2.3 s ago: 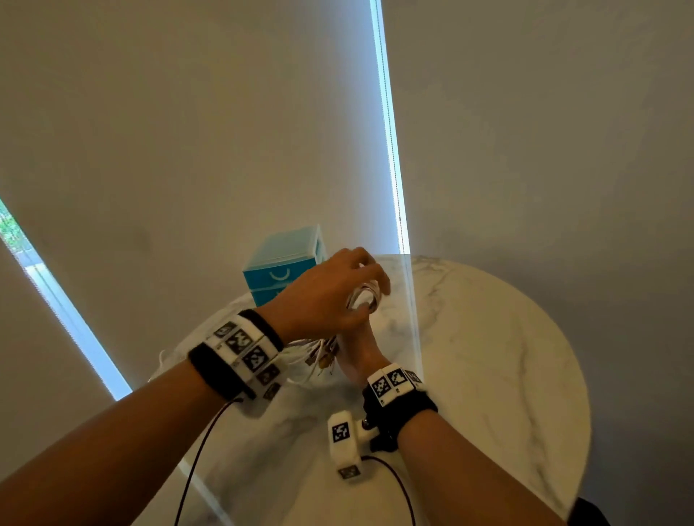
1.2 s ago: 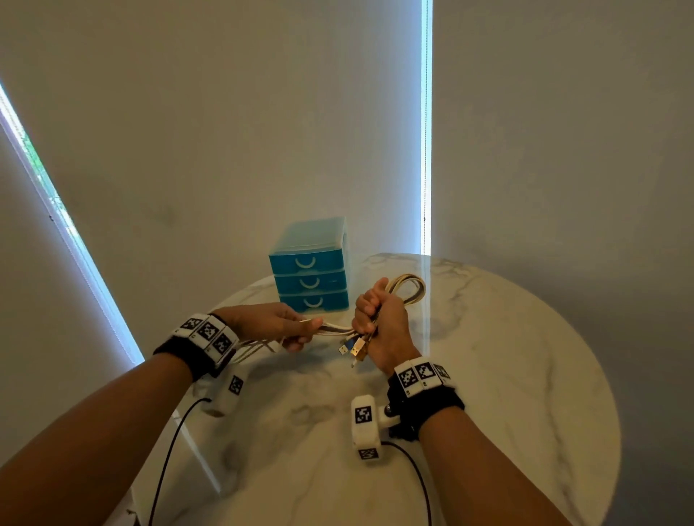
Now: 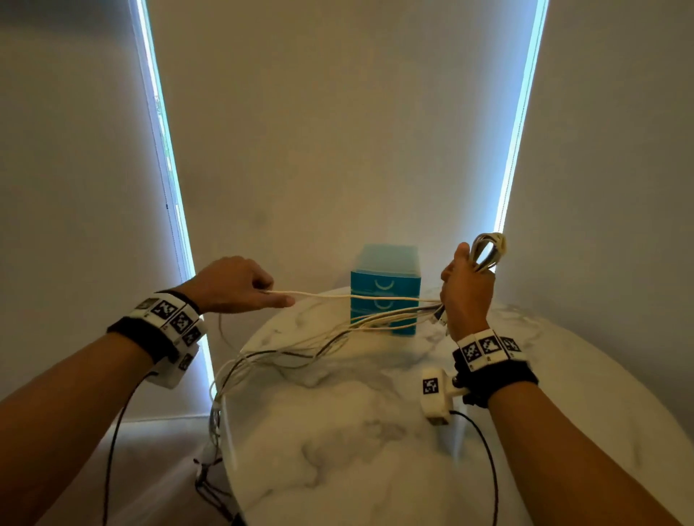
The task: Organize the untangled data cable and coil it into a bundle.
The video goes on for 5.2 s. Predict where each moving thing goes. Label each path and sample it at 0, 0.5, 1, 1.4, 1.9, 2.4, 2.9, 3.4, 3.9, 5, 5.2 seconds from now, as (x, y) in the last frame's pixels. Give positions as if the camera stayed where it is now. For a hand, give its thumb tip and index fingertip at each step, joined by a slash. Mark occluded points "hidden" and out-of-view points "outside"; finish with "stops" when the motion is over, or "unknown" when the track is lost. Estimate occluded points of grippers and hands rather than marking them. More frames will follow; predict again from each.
bundle of white and dark data cables: (466, 282) (466, 258) (467, 268) (481, 275) (449, 279) (427, 259) (456, 322) (389, 375) (402, 356) (417, 367) (423, 357)
left hand: (291, 297)/(243, 296) (217, 272)/(198, 303) (152, 300)/(157, 286) (108, 314)/(155, 275) (194, 356)/(210, 345) (408, 339)/(403, 300) (410, 333)/(378, 357) (430, 317)/(390, 337) (435, 278)/(411, 328) (430, 332)/(416, 331) (411, 336)/(430, 321)
right hand: (466, 245)/(450, 268) (471, 218)/(448, 241) (471, 229)/(452, 255) (486, 240)/(472, 258) (447, 245)/(427, 265) (413, 229)/(407, 254) (454, 290)/(440, 319) (385, 342)/(374, 357) (428, 302)/(385, 342) (402, 360)/(392, 369) (411, 353)/(407, 365)

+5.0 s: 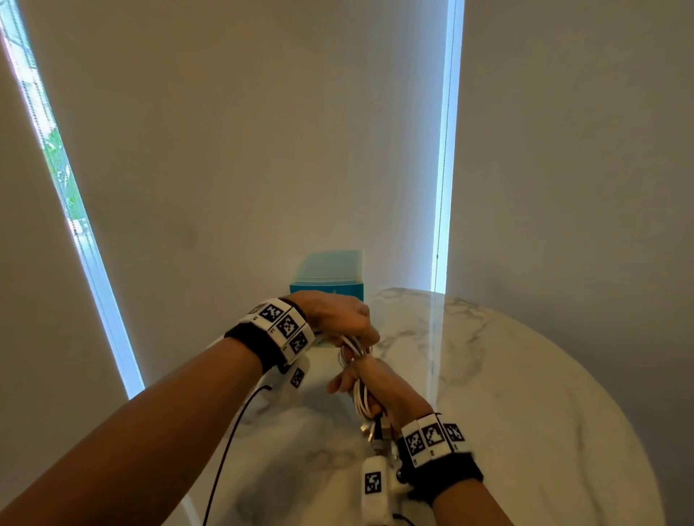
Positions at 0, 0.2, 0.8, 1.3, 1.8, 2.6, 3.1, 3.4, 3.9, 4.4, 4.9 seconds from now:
bundle of white and dark data cables: (361, 382) (366, 370) (376, 371) (377, 376) (374, 367) (378, 356) (384, 352) (382, 352) (386, 353) (373, 353) (377, 353)
left hand: (371, 343)/(358, 342) (353, 349)/(371, 330) (371, 351)/(381, 334) (361, 339)/(365, 344) (361, 346)/(374, 341) (372, 325)/(406, 318) (382, 311)/(411, 311) (397, 317)/(415, 314) (396, 318)/(429, 317) (370, 313)/(388, 314) (379, 310)/(390, 304)
right hand: (346, 376)/(335, 388) (355, 367)/(350, 382) (356, 371)/(353, 376) (361, 383)/(353, 387) (352, 380)/(359, 382) (359, 345)/(346, 346) (368, 350)/(357, 345) (360, 345)/(350, 349) (334, 348)/(350, 356) (337, 351)/(338, 357) (338, 348)/(346, 340)

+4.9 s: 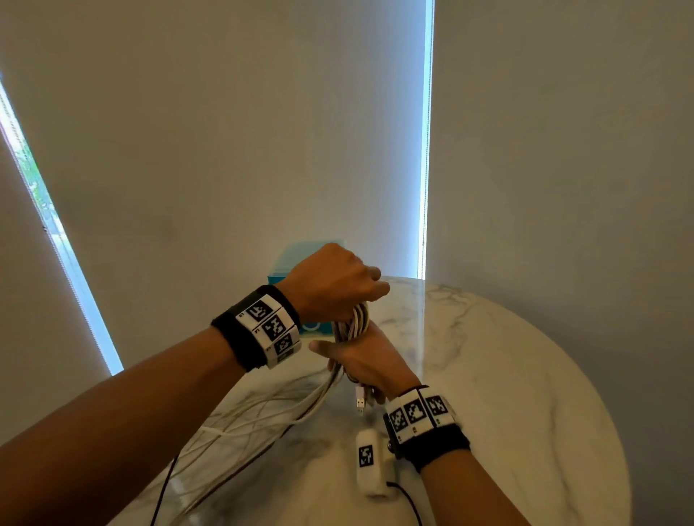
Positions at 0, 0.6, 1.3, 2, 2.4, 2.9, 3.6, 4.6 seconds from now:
bundle of white and dark data cables: (352, 342) (383, 330) (410, 331) (434, 337) (429, 335) (437, 326) (365, 351) (370, 339)
left hand: (353, 298)/(364, 292) (370, 354)/(360, 345) (372, 282)/(341, 293) (431, 360)/(416, 337) (390, 357)/(380, 325) (382, 351)/(369, 326) (376, 317)/(371, 314) (381, 278)/(356, 298)
right hand: (312, 338)/(321, 330) (372, 301)/(354, 319) (422, 298)/(409, 305) (430, 306)/(421, 313) (432, 303)/(426, 308) (436, 291)/(415, 305) (393, 286)/(337, 317) (358, 359)/(365, 350)

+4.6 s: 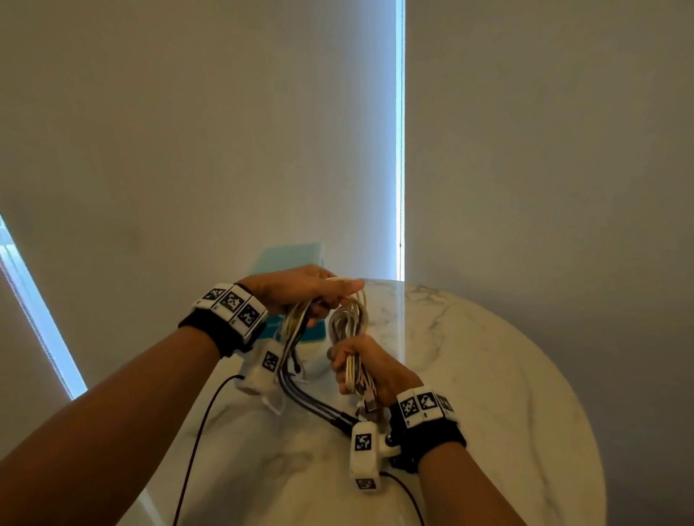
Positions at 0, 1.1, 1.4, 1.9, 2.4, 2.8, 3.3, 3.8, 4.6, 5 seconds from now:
bundle of white and dark data cables: (349, 345) (400, 333) (403, 329) (392, 323) (402, 329) (398, 328) (400, 327) (393, 340) (374, 347) (364, 355)
left hand: (359, 282)/(333, 303) (359, 304)/(351, 324) (348, 294)/(346, 347) (339, 368)/(352, 296) (335, 311)/(304, 348) (312, 396)/(325, 311) (350, 275)/(341, 294) (425, 291)/(388, 290) (361, 295)/(363, 326) (347, 305)/(339, 334)
right hand: (338, 366)/(344, 357) (395, 314)/(391, 327) (399, 311)/(393, 324) (395, 308)/(380, 318) (400, 319)/(394, 325) (399, 319)/(391, 326) (403, 311)/(392, 325) (385, 331)/(382, 340) (360, 337)/(359, 357) (341, 337)/(347, 368)

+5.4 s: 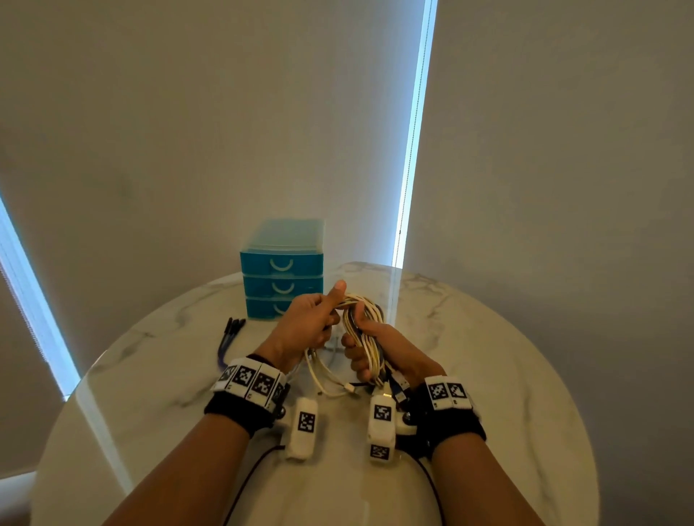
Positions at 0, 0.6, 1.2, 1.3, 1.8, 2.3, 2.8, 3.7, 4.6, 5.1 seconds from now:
bundle of white and dark data cables: (365, 336) (362, 332) (372, 324) (380, 323) (381, 322) (384, 320) (385, 332) (349, 338) (391, 312) (402, 317)
left hand: (342, 281)/(339, 311) (338, 281)/(337, 326) (359, 293)/(361, 339) (364, 292)/(363, 336) (364, 290)/(357, 334) (363, 302)/(359, 318) (358, 286)/(349, 275) (351, 311)/(385, 285) (372, 289)/(377, 254) (362, 335)/(363, 346)
right hand: (355, 304)/(350, 344) (342, 306)/(339, 330) (382, 286)/(357, 322) (393, 287)/(366, 320) (360, 291)/(351, 304) (381, 287)/(363, 300) (372, 297)/(370, 313) (317, 339)/(316, 334) (390, 277)/(380, 288) (401, 285)/(390, 300)

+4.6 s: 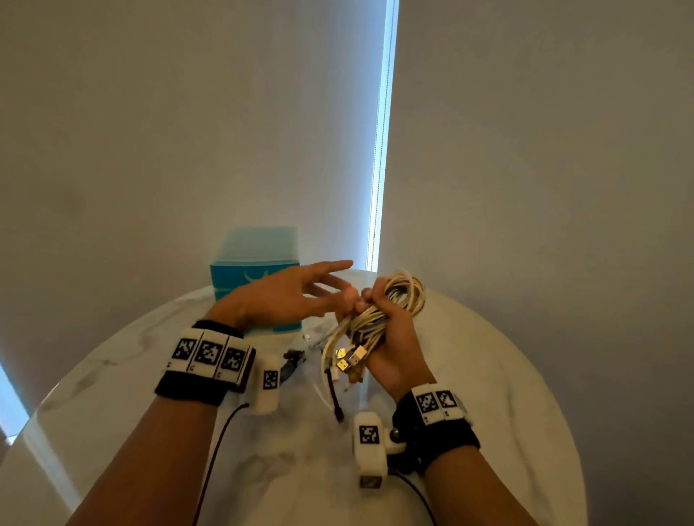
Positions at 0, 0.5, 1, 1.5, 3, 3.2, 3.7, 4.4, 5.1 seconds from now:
bundle of white and dark data cables: (374, 319) (384, 323) (392, 320) (352, 327) (361, 317) (365, 314) (377, 318) (391, 321) (404, 326)
left hand: (354, 297)/(356, 259) (344, 345)/(346, 356) (344, 324)/(350, 351) (329, 323)/(318, 346) (348, 306)/(342, 320) (355, 312)/(347, 311) (358, 288)/(356, 294) (377, 273)/(369, 280) (396, 324)/(396, 299)
right hand: (370, 283)/(361, 295) (381, 290)/(371, 306) (387, 292)/(372, 316) (338, 306)/(332, 333) (326, 329)/(338, 313) (339, 329)/(348, 316) (347, 316)/(354, 330) (377, 288)/(359, 300) (403, 290)/(382, 296)

